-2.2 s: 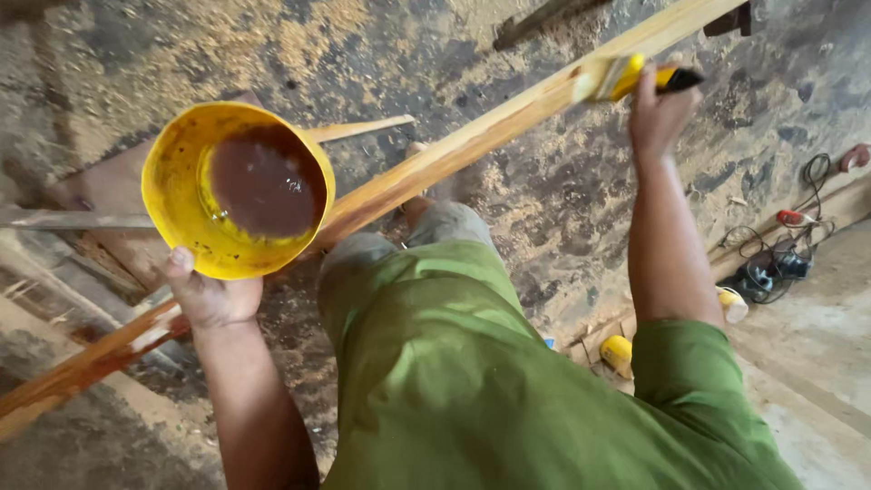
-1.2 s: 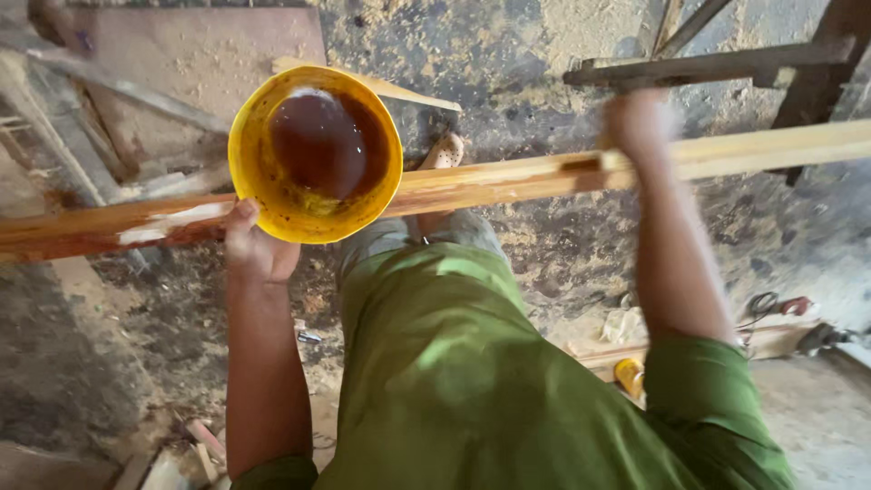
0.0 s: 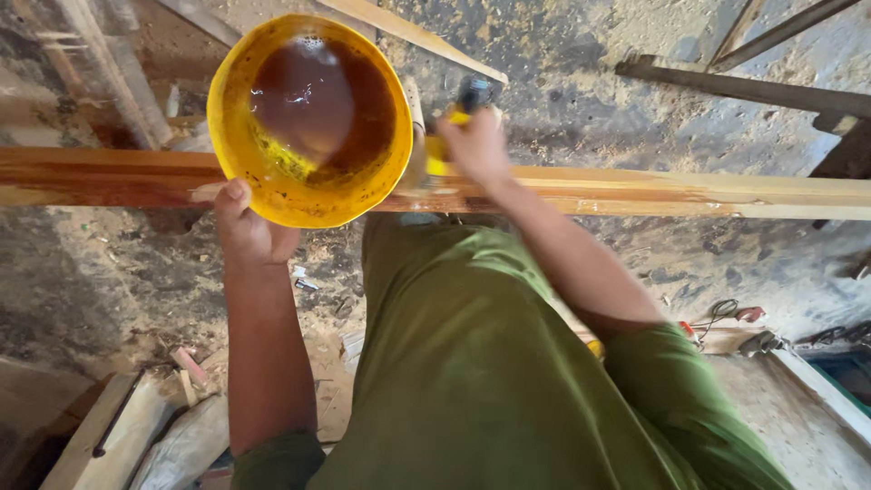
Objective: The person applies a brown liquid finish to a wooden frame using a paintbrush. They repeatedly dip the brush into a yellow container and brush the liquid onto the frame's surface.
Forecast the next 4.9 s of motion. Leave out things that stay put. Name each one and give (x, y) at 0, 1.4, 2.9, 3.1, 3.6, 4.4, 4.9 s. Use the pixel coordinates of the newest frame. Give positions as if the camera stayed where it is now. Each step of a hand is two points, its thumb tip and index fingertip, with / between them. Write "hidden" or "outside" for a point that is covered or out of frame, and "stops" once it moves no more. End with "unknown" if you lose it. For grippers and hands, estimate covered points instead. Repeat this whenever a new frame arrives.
yellow plastic container: (310, 121) (510, 108) (743, 140) (736, 145) (733, 139) (720, 148) (725, 134)
yellow paintbrush with black tip: (449, 133) (621, 149) (794, 172) (772, 178) (799, 199) (848, 176) (837, 178)
left hand: (242, 184)/(270, 133) (461, 149)/(474, 102) (730, 162)/(712, 72) (714, 168)/(701, 77) (713, 151)/(693, 81) (697, 182)/(684, 143) (708, 178)/(693, 130)
right hand: (452, 124)/(460, 139) (626, 145)/(631, 147) (797, 165)/(797, 165) (775, 180)/(778, 179) (834, 199)/(836, 199) (848, 166)/(848, 177) (866, 152)/(866, 159)

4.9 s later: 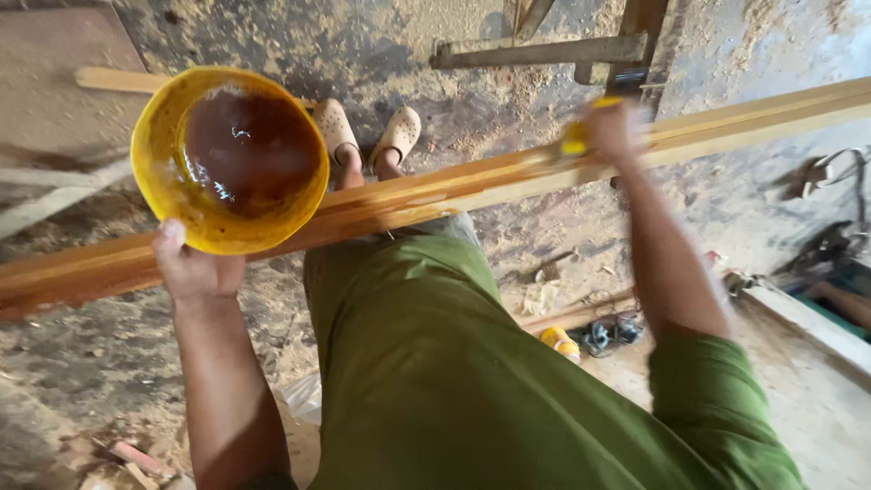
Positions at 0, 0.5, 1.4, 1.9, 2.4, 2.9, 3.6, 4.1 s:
yellow plastic container: (230, 159) (214, 152) (206, 149) (347, 122) (505, 105) (558, 105) (465, 135) (403, 186)
yellow paintbrush with black tip: (580, 133) (376, 168) (422, 125) (580, 113) (706, 92) (597, 125) (538, 193) (690, 181)
left hand: (178, 224)/(197, 164) (148, 208)/(171, 148) (140, 201)/(164, 144) (293, 162)/(298, 108) (470, 132)/(444, 68) (535, 129)/(504, 71) (419, 181)/(417, 136) (347, 228)/(359, 185)
right hand: (591, 99)/(600, 105) (382, 158)/(398, 164) (420, 110)/(437, 112) (574, 106)/(579, 112) (701, 77)/(703, 91) (611, 109)/(609, 112) (555, 204)/(550, 201) (680, 189)/(680, 188)

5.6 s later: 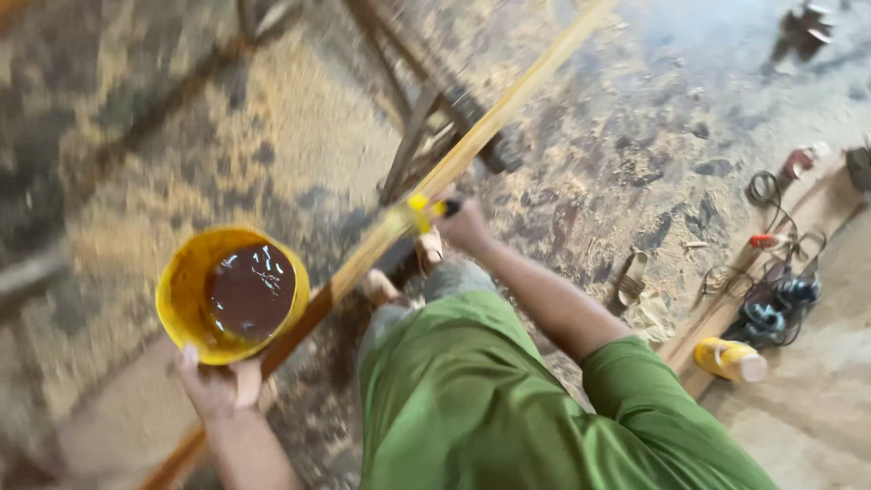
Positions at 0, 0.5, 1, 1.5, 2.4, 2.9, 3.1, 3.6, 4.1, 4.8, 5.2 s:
yellow plastic container: (233, 294) (344, 200) (409, 166) (410, 160) (411, 122) (443, 83) (481, 69) (550, 22) (556, 11) (489, 61) (401, 158)
yellow paintbrush with black tip: (422, 211) (564, 63) (481, 133) outside (507, 100) (618, 35) outside outside outside (583, 25) (442, 177)
left hand: (192, 340)/(202, 298) (307, 236)/(311, 204) (390, 205)/(378, 178) (390, 196)/(368, 176) (398, 144)/(353, 129) (429, 105)/(391, 95) (470, 85)/(448, 83) (557, 25)/(514, 28) (566, 12)/(520, 18) (490, 91)/(460, 81) (403, 198)/(365, 170)
right hand: (425, 210)/(430, 203) (561, 63)/(569, 70) (504, 142)/(502, 140) outside (522, 86)/(520, 86) (626, 32)/(629, 32) outside outside outside (581, 47)/(586, 42) (457, 178)/(445, 167)

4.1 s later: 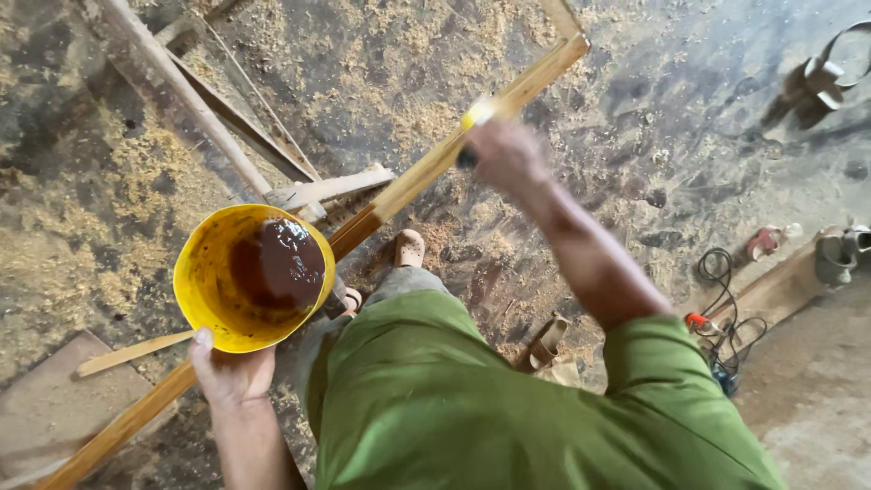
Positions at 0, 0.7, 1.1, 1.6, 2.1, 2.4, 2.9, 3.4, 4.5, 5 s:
yellow plastic container: (253, 278) (161, 335) (6, 477) outside outside outside (87, 272) (142, 225) (238, 164) (230, 169)
yellow paintbrush with black tip: (472, 128) (386, 203) (185, 377) (360, 235) (203, 285) (293, 228) (455, 92) (509, 32) (495, 54) (477, 45)
left hand: (208, 332)/(217, 274) (112, 413)/(133, 348) outside outside outside outside (25, 333)/(68, 285) (85, 271)/(128, 239) (172, 177)/(203, 155) (164, 190)/(198, 160)
right hand: (481, 129)/(479, 130) (383, 226)/(390, 221) (202, 379)/(191, 364) (360, 226)/(376, 214) (207, 293)/(203, 271) (293, 227)/(303, 218) (457, 59)/(465, 64) (490, 28)/(513, 29) (501, 51)/(501, 49) (470, 42)/(486, 42)

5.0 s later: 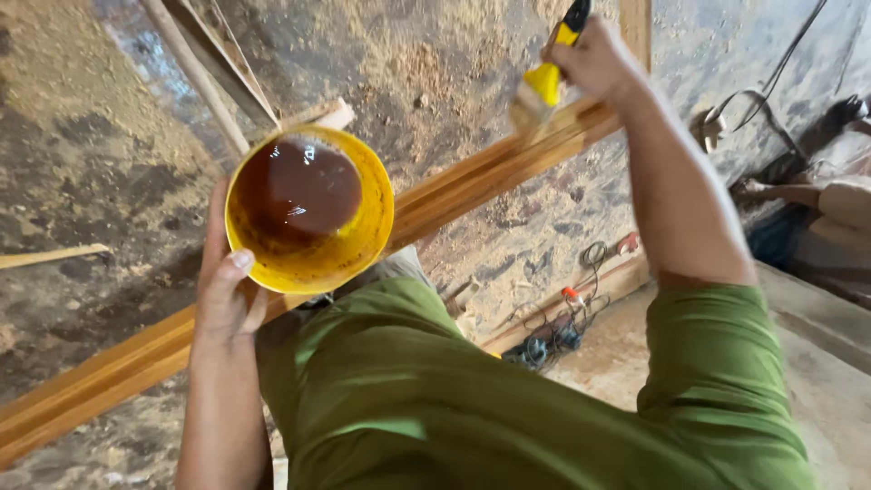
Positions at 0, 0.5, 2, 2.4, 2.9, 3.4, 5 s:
yellow plastic container: (309, 210) (301, 214) (317, 188) (341, 164) (356, 160) (297, 175) (271, 224)
yellow paintbrush with black tip: (550, 71) (532, 99) (507, 83) (454, 154) (460, 155) (572, 102) (545, 113)
left hand: (246, 253)/(240, 167) (238, 258)/(230, 175) (268, 227)/(234, 156) (321, 203)/(256, 135) (347, 195)/(269, 129) (271, 219)/(206, 154) (207, 278)/(188, 193)
right hand: (547, 66)/(558, 70) (534, 93)/(544, 98) (505, 75)/(519, 76) (463, 146)/(468, 144) (475, 143)/(479, 144) (574, 77)/(590, 72) (548, 82)/(577, 76)

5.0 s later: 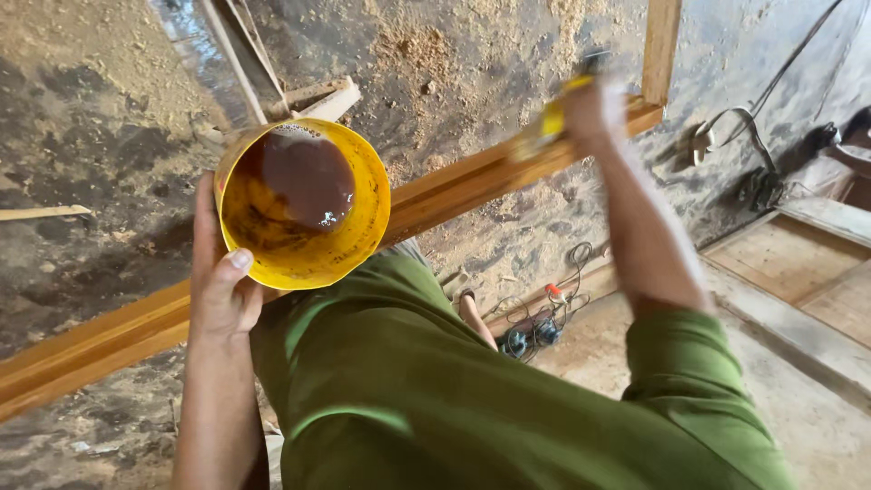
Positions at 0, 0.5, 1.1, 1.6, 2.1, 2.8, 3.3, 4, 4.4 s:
yellow plastic container: (302, 203) (310, 194) (285, 208) (168, 271) (51, 314) outside (80, 294) (69, 284) outside
yellow paintbrush with black tip: (559, 112) (626, 106) (597, 114) (332, 200) (465, 135) (379, 188) (332, 222) (399, 191) (257, 245)
left hand: (243, 253)/(216, 165) (256, 245)/(225, 157) (227, 271)/(198, 181) (99, 362)/(87, 261) outside outside outside/(10, 274) outside/(2, 291) outside
right hand: (565, 81)/(594, 78) (632, 95)/(642, 88) (602, 105)/(620, 102) (325, 192)/(337, 192) (463, 109)/(479, 108) (373, 173)/(383, 159) (328, 217)/(336, 220) (397, 160)/(417, 166) (259, 227)/(277, 228)

